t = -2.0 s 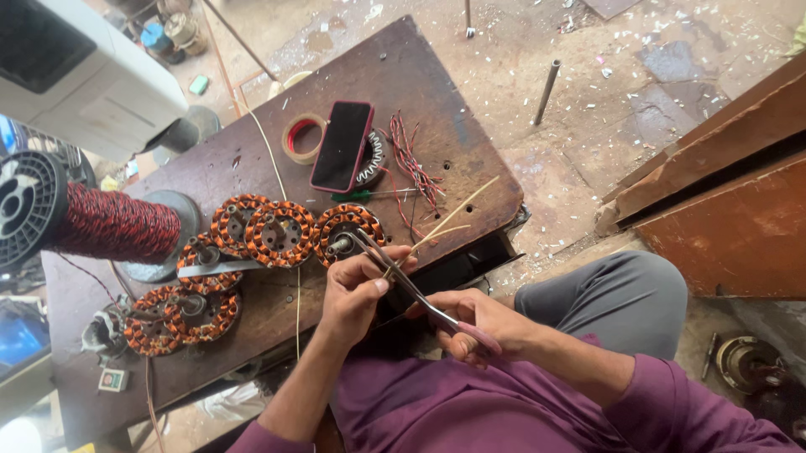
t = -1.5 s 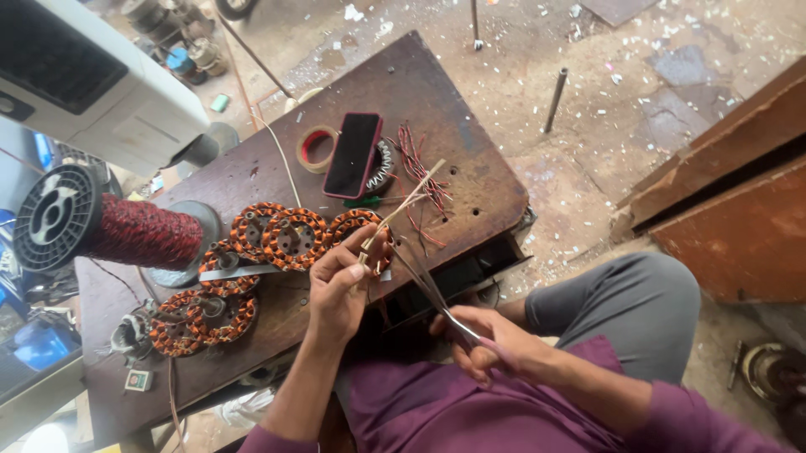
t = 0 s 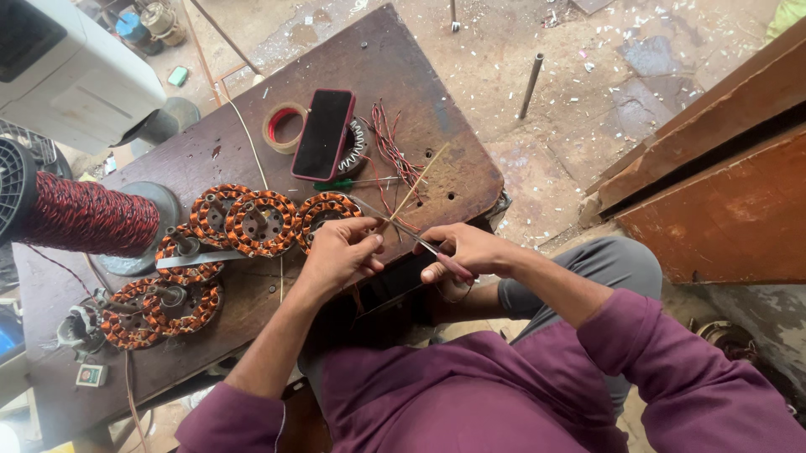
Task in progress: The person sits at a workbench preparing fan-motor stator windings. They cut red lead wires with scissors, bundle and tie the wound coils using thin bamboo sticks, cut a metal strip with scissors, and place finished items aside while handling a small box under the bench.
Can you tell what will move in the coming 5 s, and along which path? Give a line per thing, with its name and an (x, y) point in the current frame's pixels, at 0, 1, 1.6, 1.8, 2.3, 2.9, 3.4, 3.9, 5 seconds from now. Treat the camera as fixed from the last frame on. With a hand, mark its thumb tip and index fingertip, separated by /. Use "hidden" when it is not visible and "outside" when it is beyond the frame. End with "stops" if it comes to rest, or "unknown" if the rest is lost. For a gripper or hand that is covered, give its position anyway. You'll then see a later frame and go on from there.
pink-handled scissors: (422, 243) (426, 254) (441, 182) stops
long thin cream sleeving sticks: (413, 189) (419, 202) (477, 180) (499, 172) stops
bunch of short cream sleeve pieces: hidden hidden (381, 231) (387, 232) (406, 213) (379, 298) (377, 306) (454, 267) (436, 264)
left hand: (380, 237)/(384, 222) (387, 246)/(393, 232) (386, 246)/(390, 233) (392, 248)/(395, 238) (398, 221)/(403, 215) (314, 281)/(306, 262) (337, 308)/(326, 281) (404, 300)/(401, 288) (405, 296)/(404, 291)
right hand: (424, 279)/(417, 254) (423, 293)/(419, 262) (455, 225)/(456, 190) (434, 207)/(435, 188) (405, 210)/(399, 210) (379, 299)/(377, 301) (373, 297)/(371, 304) (462, 263)/(454, 259) (435, 266)/(437, 257)

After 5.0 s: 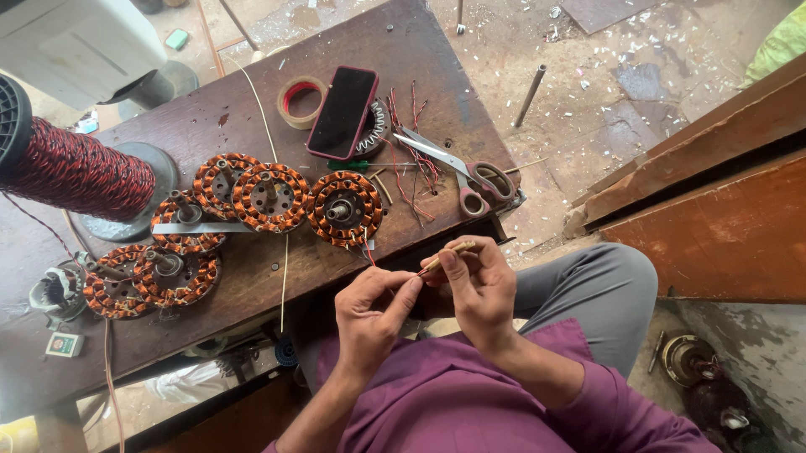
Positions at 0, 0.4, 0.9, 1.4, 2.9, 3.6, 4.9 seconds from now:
bunch of short cream sleeve pieces: (450, 253) (447, 249) (437, 251) (433, 248) (452, 245) (451, 246) (420, 249)
right hand: (449, 255)/(451, 246) (451, 246)/(447, 244) (444, 246)/(446, 242) (442, 245)/(442, 241) (444, 250)/(441, 242) (438, 250)/(439, 244) (427, 256)/(423, 257)

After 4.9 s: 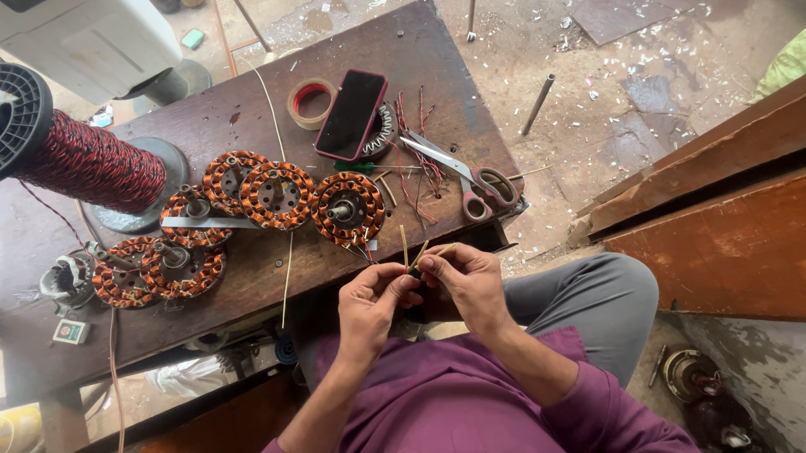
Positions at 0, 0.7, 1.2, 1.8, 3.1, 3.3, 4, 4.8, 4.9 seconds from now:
bunch of short cream sleeve pieces: (422, 252) (422, 251) (417, 240) hidden (377, 262) (377, 259) (350, 261) (350, 255) (350, 254)
left hand: (407, 279)/(408, 270) (413, 283)/(409, 270) (402, 273)/(405, 267) (392, 273)/(384, 237) (385, 282)/(400, 282) (381, 269)/(389, 274) (339, 281)/(334, 269) (278, 277)/(282, 283) (278, 286)/(284, 280)
right hand: (429, 259)/(424, 260) (420, 269)/(414, 263) (412, 255)/(408, 252) (394, 259)/(394, 250) (392, 301)/(400, 286) (395, 307)/(409, 293) (368, 257)/(358, 240) (370, 258)/(373, 262) (370, 257)/(374, 266)

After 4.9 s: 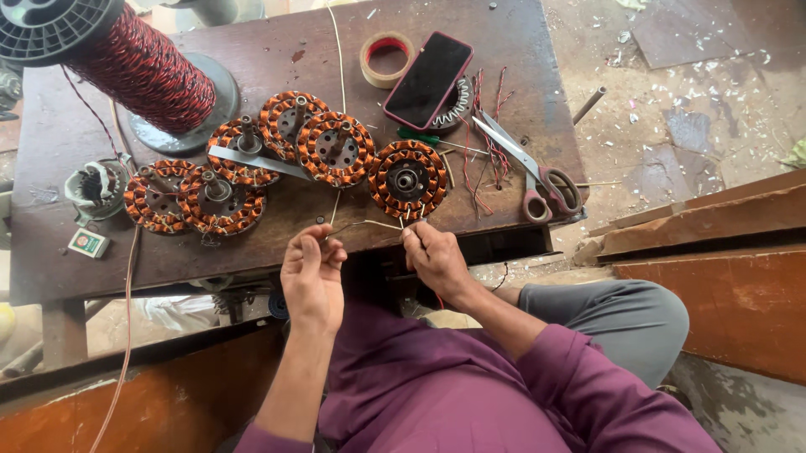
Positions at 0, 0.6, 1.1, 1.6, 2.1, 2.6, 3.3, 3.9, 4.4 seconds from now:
bunch of short cream sleeve pieces: (387, 225) (401, 244) (411, 236) (405, 231) (394, 229) (402, 241) (409, 230) (410, 231) hidden
left hand: (309, 241)/(315, 237) (409, 322)/(403, 309) (416, 253)/(431, 254) (412, 238)/(415, 246) (393, 257)/(395, 244) (411, 270)/(414, 272) (415, 246)/(435, 252) (398, 227)/(392, 221) (424, 227)/(430, 209)
right hand: (405, 233)/(406, 243) (416, 253)/(406, 274) (435, 279)/(431, 300) (432, 284)/(429, 305) (403, 251)/(411, 244) (408, 233)/(409, 239) (433, 278)/(426, 290) (431, 249)/(435, 244) (439, 248)/(440, 244)

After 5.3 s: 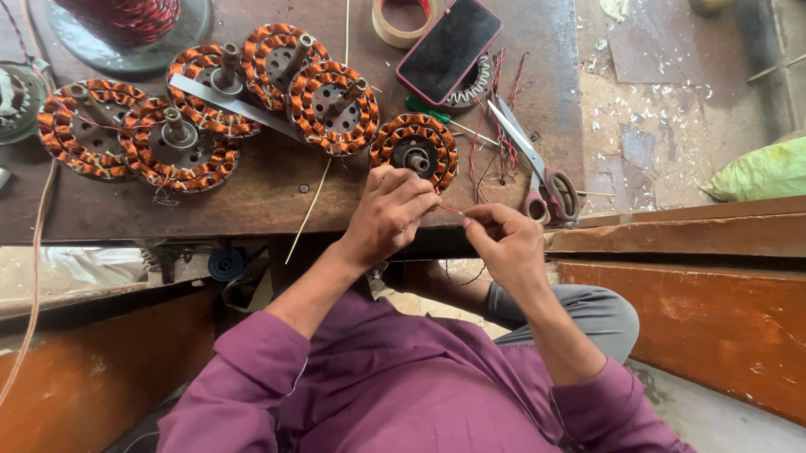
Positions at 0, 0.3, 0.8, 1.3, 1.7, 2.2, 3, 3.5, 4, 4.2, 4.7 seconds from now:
bunch of short cream sleeve pieces: hidden hidden hidden (456, 186) (455, 191) (454, 195) (455, 197) (455, 198) (448, 210) (445, 215) (438, 228)
right hand: (469, 223)/(468, 214) (454, 220)/(455, 204) (453, 217)/(454, 206) (454, 221)/(457, 209) (448, 219)/(448, 207) (459, 224)/(462, 219) (437, 214)/(437, 207) (450, 217)/(455, 209) (449, 209)/(445, 218) (453, 216)/(454, 212) (502, 185)/(502, 176)

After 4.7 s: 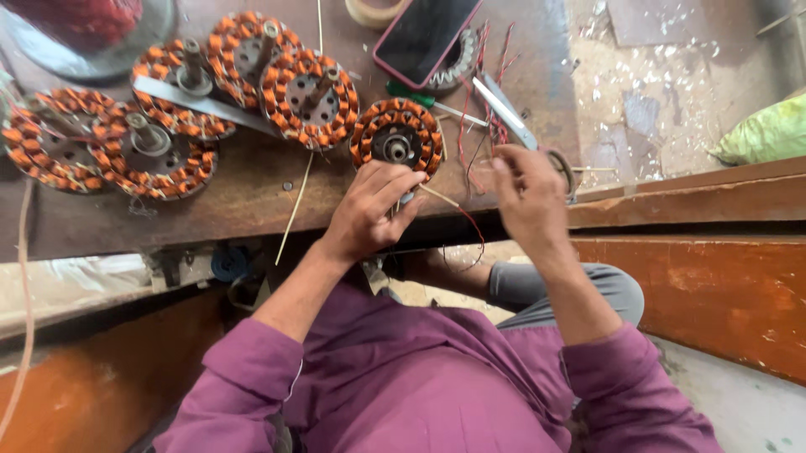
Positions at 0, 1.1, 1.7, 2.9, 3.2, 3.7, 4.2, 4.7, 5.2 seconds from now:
pink-handled scissors: (526, 138) (526, 138) (526, 138) (561, 252) (489, 361) (468, 341) (465, 341) (445, 270) (486, 237)
wooden workbench drawer: hidden (442, 242) (445, 248) (445, 248) (445, 248) (445, 248) (445, 248) (441, 236) (497, 216)
silvery white insulation strip: hidden hidden (476, 274) (424, 284) (429, 277) (455, 267) (446, 265) hidden hidden
small silvery white insulation piece: hidden hidden hidden hidden hidden hidden hidden (391, 284) (469, 165)
left hand: (418, 198)/(421, 174) (440, 312)/(433, 278) (486, 283)/(457, 246) (386, 312)/(384, 296) (400, 302)/(396, 283) (415, 295)/(412, 278) (415, 293)/(411, 276) (383, 281)/(382, 263) (460, 165)/(463, 147)
right hand: (495, 167)/(495, 157) (478, 245)/(478, 244) (465, 240)/(465, 231) (552, 307)/(529, 250) (508, 430)/(473, 380) (463, 385)/(435, 335) (451, 387)/(437, 338) (424, 292)/(442, 254) (456, 290)/(451, 245)

